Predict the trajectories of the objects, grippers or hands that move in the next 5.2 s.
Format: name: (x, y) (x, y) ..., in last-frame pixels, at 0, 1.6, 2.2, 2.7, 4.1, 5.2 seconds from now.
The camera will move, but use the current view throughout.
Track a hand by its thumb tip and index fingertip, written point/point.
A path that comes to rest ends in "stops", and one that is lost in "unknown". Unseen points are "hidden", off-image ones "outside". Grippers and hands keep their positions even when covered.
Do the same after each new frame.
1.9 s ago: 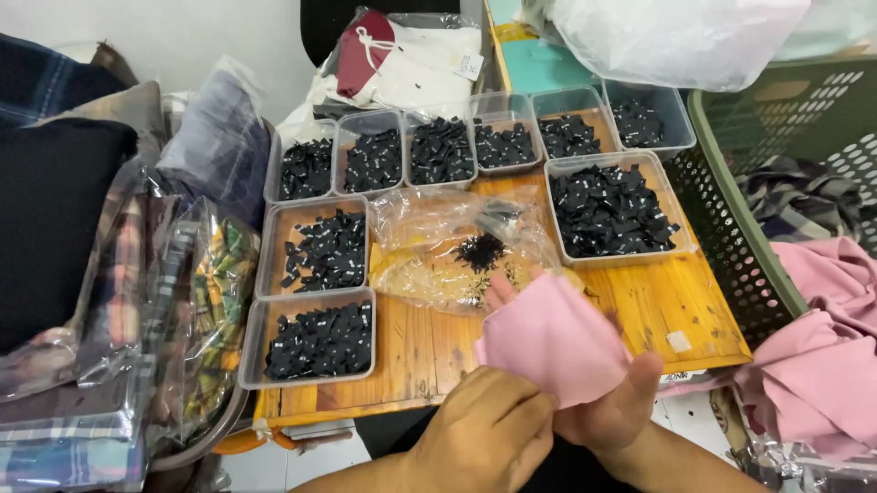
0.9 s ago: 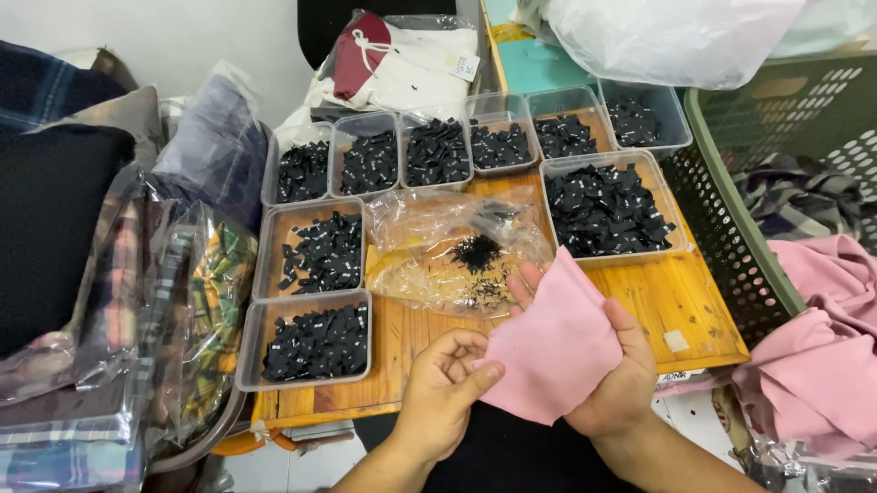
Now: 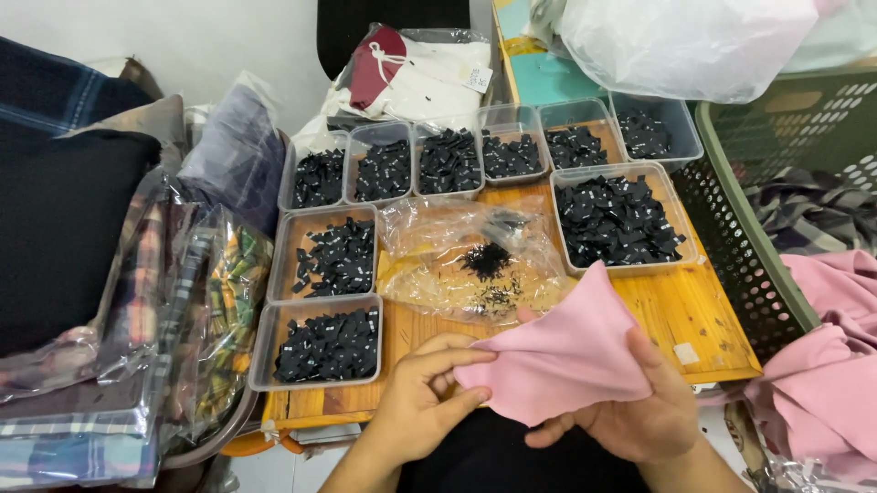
small pink fabric scrap: (565, 353) (532, 470) (520, 475) (552, 394) (583, 371) (559, 374)
left hand: (491, 392)/(496, 360) (548, 437)/(557, 434) (566, 433)/(549, 435) (556, 407)/(562, 410) (558, 409)/(558, 408) (558, 371)/(556, 357)
right hand: (632, 330)/(540, 311) (489, 450)/(491, 447) outside/(513, 487) (580, 385)/(489, 385) (626, 364)/(598, 339) (587, 411)/(564, 325)

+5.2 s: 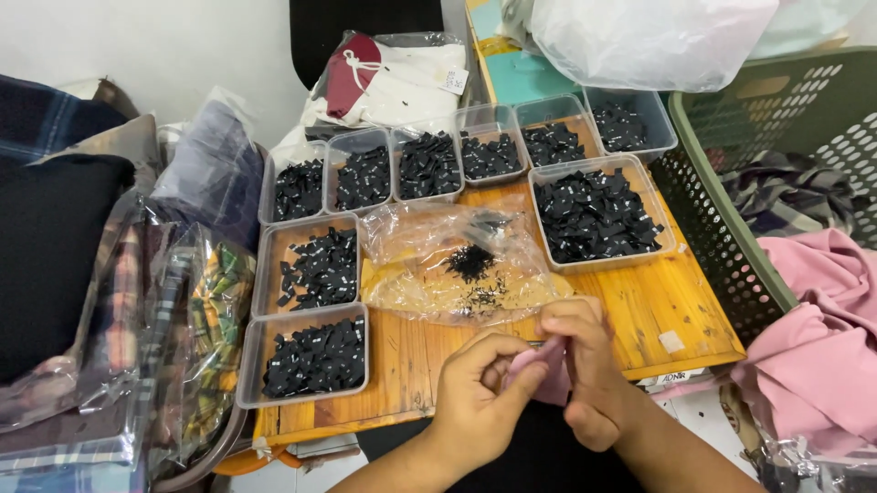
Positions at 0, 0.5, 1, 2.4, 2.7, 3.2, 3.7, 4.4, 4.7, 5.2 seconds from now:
small pink fabric scrap: (543, 370) (514, 314) (551, 341) (589, 346) (594, 315) (589, 372) (582, 372) (623, 327) (630, 336) (609, 345)
left hand: (542, 366)/(539, 353) (501, 335)/(501, 337) (573, 443)/(605, 382) (565, 323)/(579, 329) (582, 296)/(605, 288) (555, 352)/(569, 312) (536, 378)/(514, 311) (521, 358)/(522, 336) (518, 365)/(521, 355) (538, 371)/(541, 345)
right hand: (570, 405)/(545, 321) (536, 395)/(552, 317) (611, 330)/(567, 284) (680, 307)/(589, 247) (655, 342)/(571, 261) (508, 466)/(500, 324) (568, 464)/(520, 316) (706, 350)/(609, 259) (631, 337)/(585, 289) (565, 356)/(544, 339)

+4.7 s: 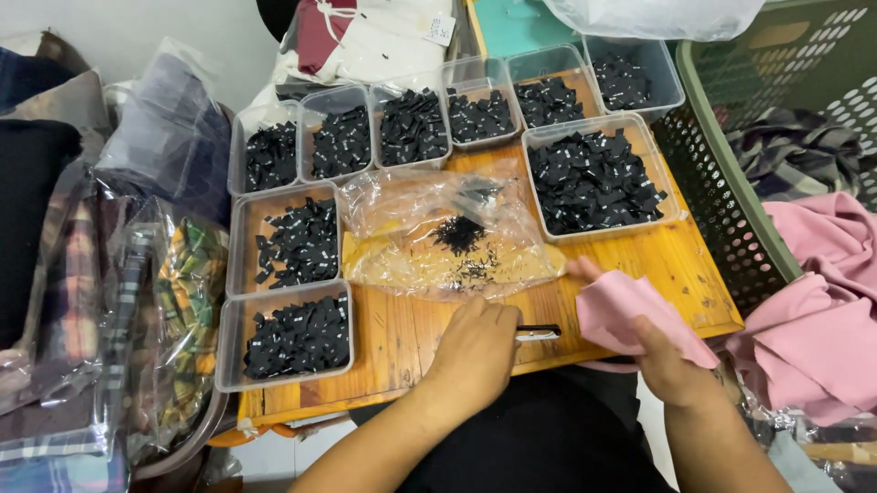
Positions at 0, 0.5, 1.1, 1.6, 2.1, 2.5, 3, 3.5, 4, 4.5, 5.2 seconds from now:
small pink fabric scrap: (633, 315) (611, 326) (590, 336) (586, 332) (568, 336) (549, 331) (536, 331) (530, 329) (505, 334) (517, 345) (517, 381)
black-bladed thread snips: (529, 331) (531, 340) (535, 321) (532, 311) (526, 341) (505, 335) (493, 344) (480, 357) (482, 354) (487, 341) (514, 326)
left hand: (511, 341)/(514, 330) (533, 352)/(536, 325) (536, 333)/(521, 336) (513, 337)/(523, 336) (503, 355)/(520, 318) (495, 344)/(503, 328) (488, 343)/(490, 351) (507, 351)/(489, 367) (504, 347)/(496, 365) (495, 347)/(497, 333) (508, 355)/(503, 344)
right hand: (635, 317)/(584, 263) (563, 338)/(540, 318) (536, 329)/(512, 299) (542, 317)/(538, 310) (526, 341)/(511, 312) (544, 324)/(516, 308) (544, 338)/(534, 294) (544, 331)/(532, 328) (521, 372)/(518, 340) (513, 368)/(509, 346) (526, 349)/(524, 340)

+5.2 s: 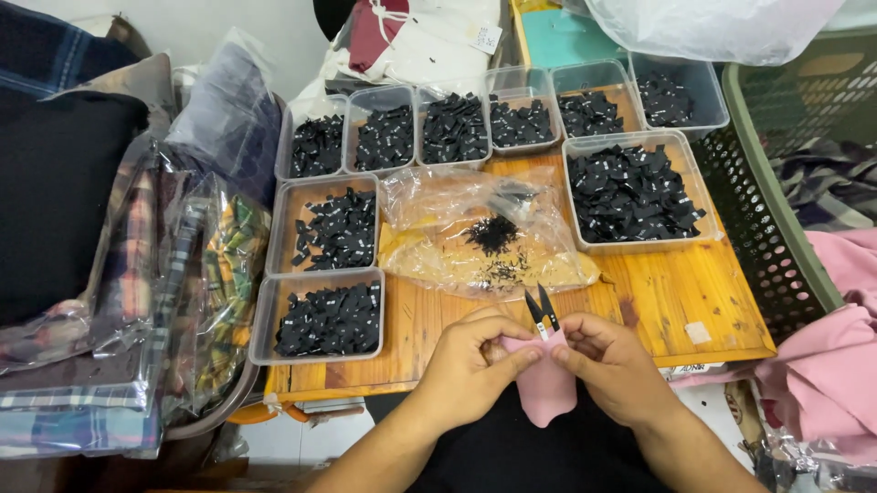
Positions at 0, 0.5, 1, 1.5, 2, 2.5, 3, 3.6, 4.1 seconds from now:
small pink fabric scrap: (544, 381) (527, 376) (536, 387) (543, 381) (557, 385) (550, 353) (571, 389) (560, 347) (563, 360)
black-bladed thread snips: (545, 326) (552, 317) (557, 334) (538, 332) (535, 331) (517, 309) (525, 342) (510, 329) hidden
left hand: (539, 353)/(535, 342) (535, 352)/(540, 341) (535, 353)/(538, 345) (539, 353)/(527, 333) (549, 352)/(527, 349) (531, 331)/(518, 330) (538, 356)/(532, 333) (532, 341)/(516, 309) (544, 361)/(537, 357)
right hand: (554, 352)/(552, 342) (551, 349)/(548, 333) (557, 361)/(556, 346) (549, 352)/(533, 334) (548, 344)/(548, 338) (552, 342)/(548, 316) (563, 336)/(553, 335) (549, 358)/(550, 330) (561, 365)/(552, 351)

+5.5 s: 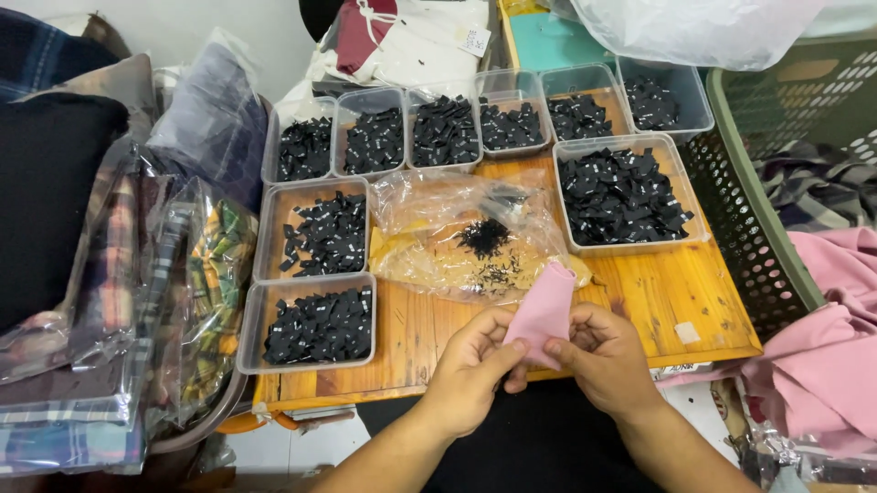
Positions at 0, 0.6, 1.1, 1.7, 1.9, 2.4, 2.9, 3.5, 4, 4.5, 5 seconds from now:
small pink fabric scrap: (543, 315) (537, 315) (548, 313) (541, 313) (548, 325) (574, 377) (533, 362) (533, 363) (538, 347) (543, 335) (537, 337)
black-bladed thread snips: hidden (501, 375) (498, 369) (495, 362) (498, 368) hidden hidden hidden hidden (525, 321) (527, 326)
left hand: (526, 342)/(531, 337) (513, 331)/(510, 320) (538, 355)/(533, 333) (533, 350)/(535, 331) (536, 356)/(541, 338) (554, 391)/(568, 364) (527, 363)/(504, 352) (507, 360)/(506, 363) (537, 336)/(533, 336) (519, 322)/(519, 291) (530, 330)/(532, 308)
right hand: (548, 345)/(554, 333) (545, 347)/(571, 309) (542, 349)/(571, 320) (547, 344)/(576, 293) (554, 330)/(576, 286) (539, 414)/(518, 328) (518, 360)/(506, 351) (514, 362)/(513, 360) (531, 352)/(522, 352) (533, 343)/(526, 319) (528, 349)/(520, 326)

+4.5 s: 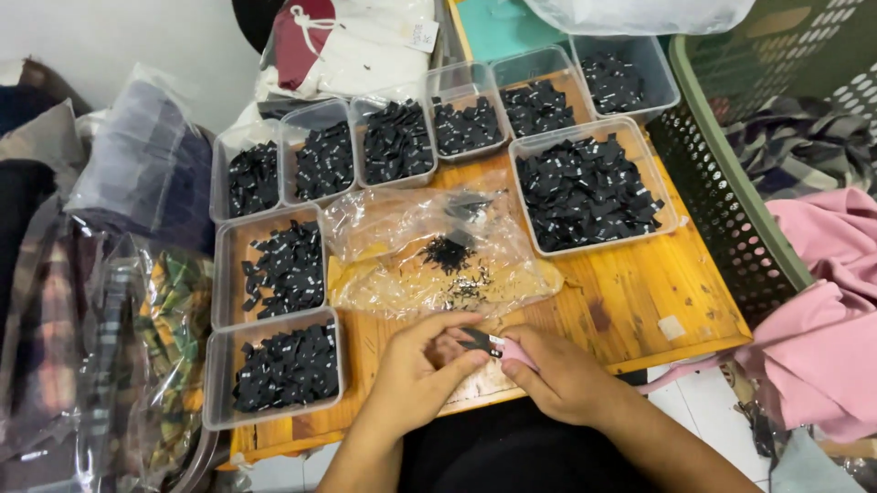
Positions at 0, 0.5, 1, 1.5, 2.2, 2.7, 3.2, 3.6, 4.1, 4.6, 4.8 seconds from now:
small pink fabric scrap: (518, 355) (512, 357) (514, 350) (543, 338) (568, 323) (560, 327) (555, 333) (552, 326) (550, 339) (532, 338) (545, 345)
black-bladed thread snips: (495, 346) (496, 353) (499, 344) (530, 332) (557, 319) (552, 312) (534, 323) (523, 317) (507, 326) (516, 332) (517, 337)
left hand: (483, 355)/(482, 320) (494, 364)/(495, 340) (496, 355)/(497, 328) (463, 310)/(472, 289) (553, 335)/(546, 301) (545, 329)/(538, 306) (551, 336)/(535, 330) (544, 323)/(531, 319) (530, 324)/(520, 302) (543, 348)/(530, 325) (541, 348)/(536, 334)
right hand: (507, 366)/(501, 339) (503, 373)/(495, 346) (506, 365)/(516, 358) (535, 348)/(541, 344) (560, 336)/(548, 304) (555, 331)/(531, 325) (535, 346)/(526, 332) (527, 335)/(538, 318) (536, 354)/(528, 314) (535, 354)/(522, 334) (530, 359)/(529, 349)

